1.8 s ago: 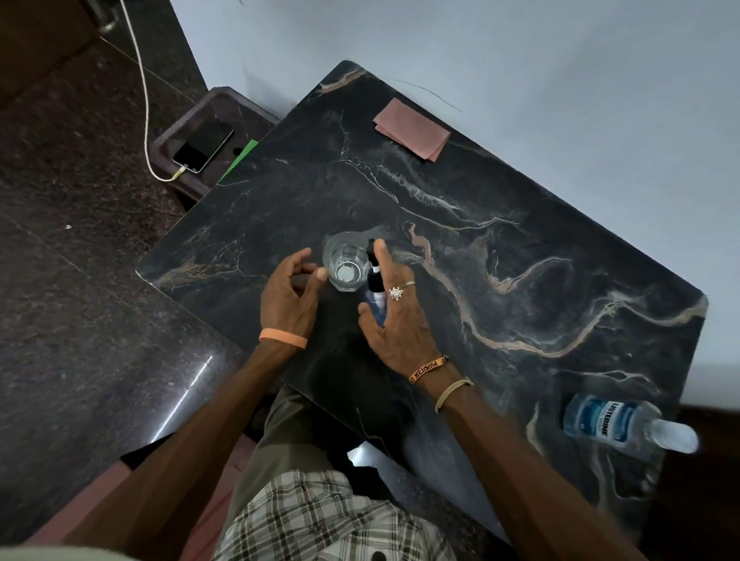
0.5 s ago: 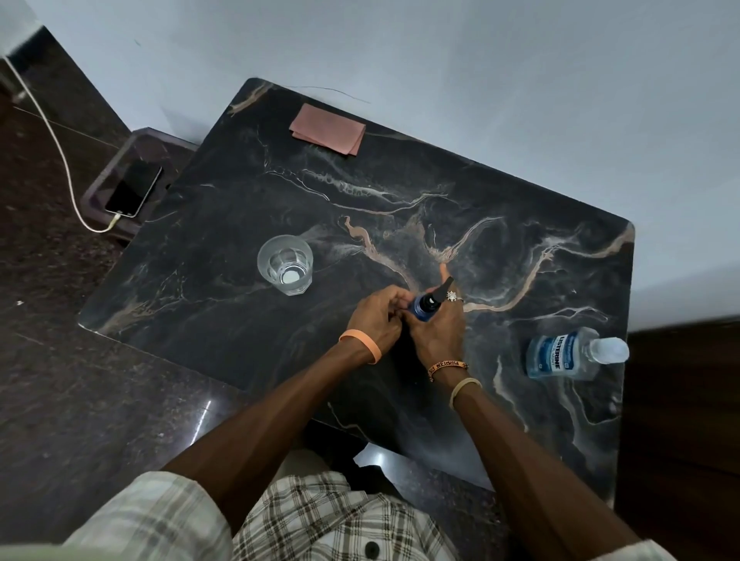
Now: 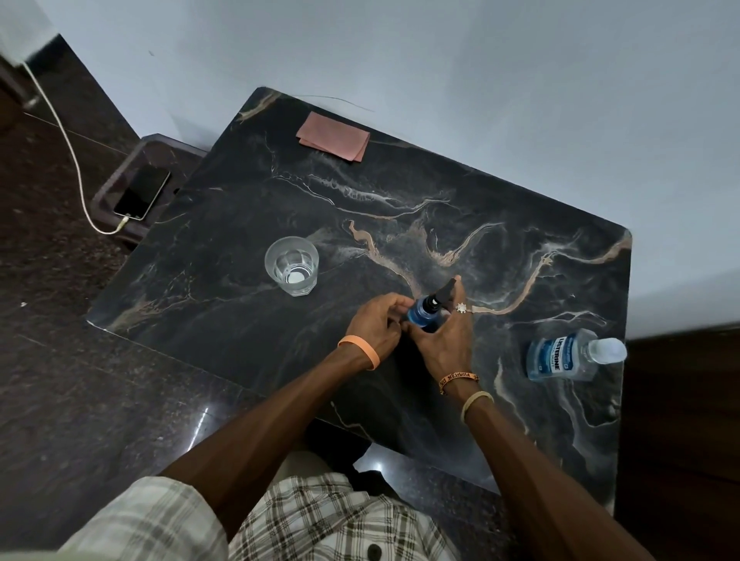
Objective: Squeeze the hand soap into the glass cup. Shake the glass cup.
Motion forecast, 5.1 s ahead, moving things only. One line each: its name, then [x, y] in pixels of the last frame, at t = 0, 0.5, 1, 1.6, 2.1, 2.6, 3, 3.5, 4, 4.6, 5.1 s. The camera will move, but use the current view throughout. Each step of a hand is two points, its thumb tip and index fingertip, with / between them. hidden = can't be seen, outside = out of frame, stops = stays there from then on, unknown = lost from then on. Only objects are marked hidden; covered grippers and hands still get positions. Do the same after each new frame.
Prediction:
clear glass cup: [293, 266] [293, 266] [293, 266] [314, 230] [326, 217] [353, 183] [361, 191] [439, 163] [488, 168] [488, 174] [486, 175]
left hand: [396, 325]/[410, 307] [320, 271]/[318, 239] [284, 301]/[270, 242] [315, 252]/[309, 210] [327, 234]/[320, 195] [351, 202]/[345, 158] [353, 224]/[362, 178] [430, 189]/[438, 145] [476, 193]/[485, 153] [461, 193]/[475, 144] [465, 202]/[470, 162]
right hand: [402, 321]/[457, 276] [390, 301]/[430, 253] [301, 303]/[336, 244] [299, 258]/[324, 212] [309, 237]/[344, 200] [337, 196]/[378, 169] [344, 218]/[363, 169] [414, 185]/[458, 160] [467, 185]/[502, 168] [471, 198]/[519, 170] [474, 209]/[532, 182]

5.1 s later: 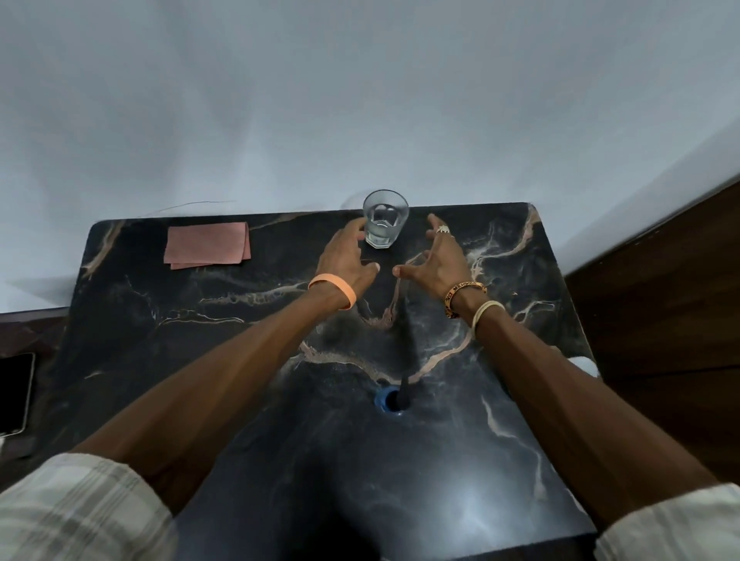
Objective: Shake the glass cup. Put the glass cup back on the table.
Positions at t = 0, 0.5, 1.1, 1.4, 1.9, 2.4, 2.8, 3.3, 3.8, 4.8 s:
Listerine mouthwash bottle: [579, 365] [579, 365] [579, 365] [579, 365] [579, 365] [579, 365] [564, 388] [556, 383] [561, 325] [512, 203]
left hand: [379, 267]/[363, 223] [436, 304]/[421, 240] [551, 338]/[556, 283] [565, 358]/[577, 304] [521, 374]/[548, 317] [519, 377]/[545, 325] [531, 373]/[548, 332] [510, 372]/[533, 349] [536, 319]/[541, 296] [495, 213]/[493, 186]
right hand: [391, 271]/[432, 216] [427, 315]/[476, 235] [550, 352]/[613, 273] [608, 372]/[680, 307] [609, 405]/[674, 349] [572, 408]/[627, 359] [551, 408]/[596, 365] [536, 403]/[544, 380] [535, 342]/[545, 331] [500, 221]/[507, 221]

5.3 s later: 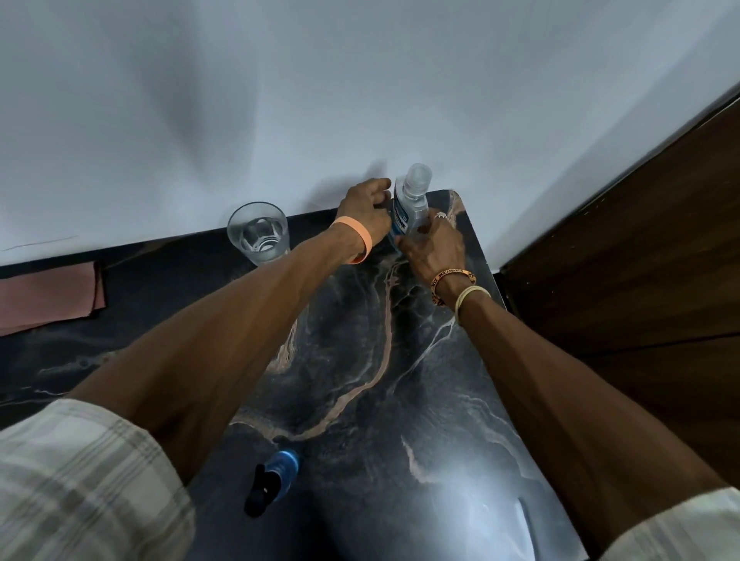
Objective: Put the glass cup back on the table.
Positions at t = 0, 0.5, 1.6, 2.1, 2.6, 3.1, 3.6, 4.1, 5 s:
blue soap bottle with black pump: [276, 473] [276, 473] [264, 510] [211, 490] [137, 459] [98, 390] [103, 292] [118, 256] [130, 262]
left hand: [383, 229]/[383, 187] [313, 259]/[329, 248] [298, 508]/[260, 474] [242, 495]/[219, 440] [187, 469]/[153, 423] [136, 391]/[108, 360] [123, 308]/[113, 278] [118, 270]/[122, 250] [117, 297]/[113, 257]
right hand: [396, 237]/[415, 221] [412, 291]/[444, 249] [291, 496]/[265, 476] [234, 498]/[216, 451] [150, 475]/[152, 425] [100, 411]/[116, 363] [94, 317]/[115, 289] [109, 275]/[129, 251] [121, 288]/[165, 250]

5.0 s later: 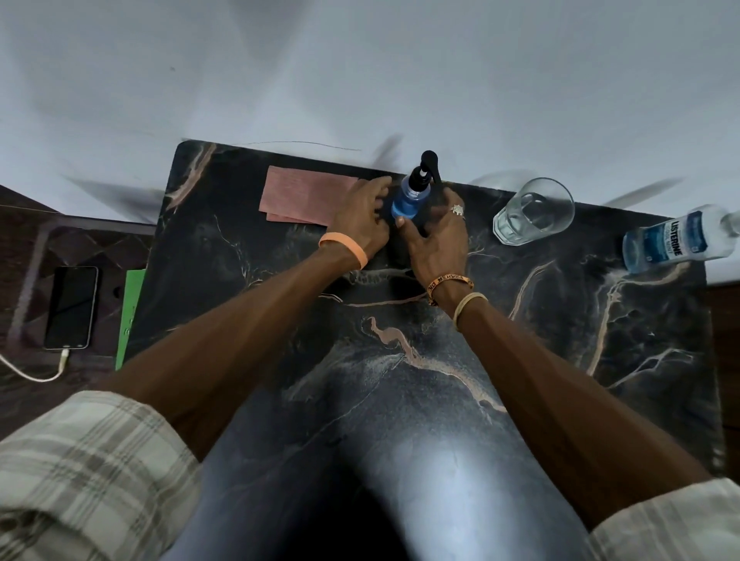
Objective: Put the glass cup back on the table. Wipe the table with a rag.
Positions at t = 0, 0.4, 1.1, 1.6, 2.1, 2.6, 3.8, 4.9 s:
folded pink rag: [309, 197] [318, 197] [341, 223] [463, 347] [512, 406] [506, 423] [518, 355] [685, 404]
left hand: [382, 224]/[388, 185] [307, 207]/[298, 174] [334, 244]/[324, 237] [478, 437]/[478, 419] [476, 455]/[470, 397] [462, 472]/[451, 398] [488, 450]/[465, 355] [495, 449]/[496, 376]
right hand: [399, 220]/[439, 196] [345, 249]/[353, 226] [339, 239]/[344, 229] [465, 349]/[453, 358] [500, 438]/[488, 398] [489, 457]/[476, 416] [523, 391]/[512, 362] [686, 437]/[670, 394]

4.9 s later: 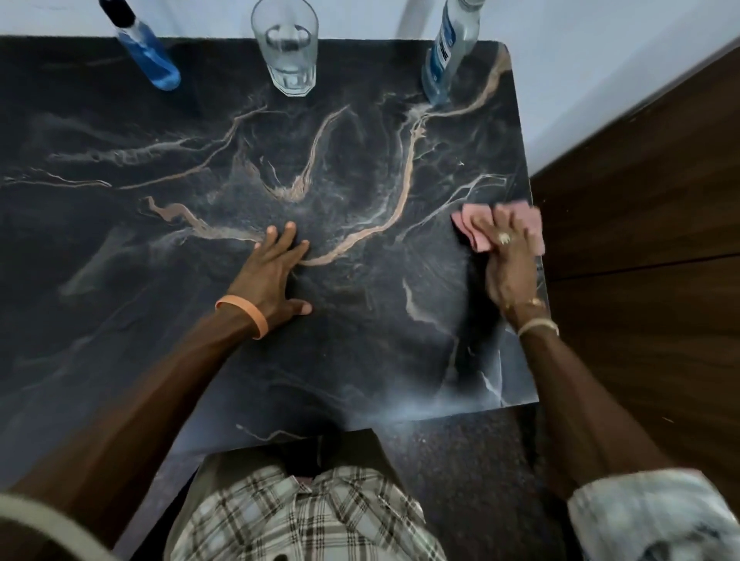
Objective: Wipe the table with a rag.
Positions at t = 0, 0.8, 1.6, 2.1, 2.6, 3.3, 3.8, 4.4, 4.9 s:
folded pink rag: [499, 226] [270, 261] [119, 172] [76, 191] outside [152, 282] [344, 315] [295, 242] [62, 175]
left hand: [312, 305]/[301, 234] [238, 294]/[229, 263] [57, 183]/[50, 164] [28, 226]/[23, 202] outside [96, 266]/[88, 255] [306, 318]/[303, 290] [196, 308]/[178, 274] outside
right hand: [500, 254]/[482, 217] [241, 313]/[231, 295] [111, 226]/[74, 186] [53, 222]/[36, 195] outside [142, 349]/[112, 333] [327, 344]/[309, 328] [293, 274]/[273, 240] [39, 180]/outside

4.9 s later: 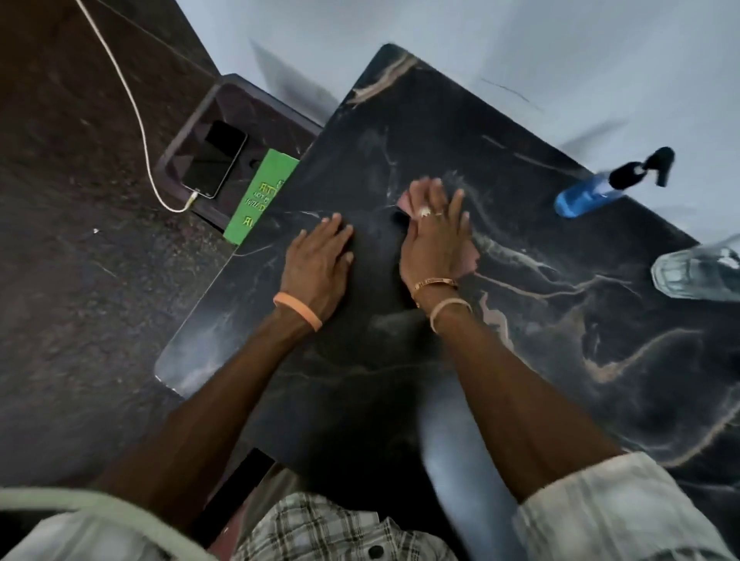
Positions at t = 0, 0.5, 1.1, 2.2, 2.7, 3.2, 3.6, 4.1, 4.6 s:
folded pink rag: [439, 234] [383, 265] [581, 382] hidden hidden hidden hidden hidden outside
left hand: [346, 252]/[344, 226] [315, 234]/[319, 222] [545, 428]/[516, 359] unknown
right hand: [421, 226]/[418, 182] [340, 290]/[317, 259] [561, 407]/[548, 375] unknown

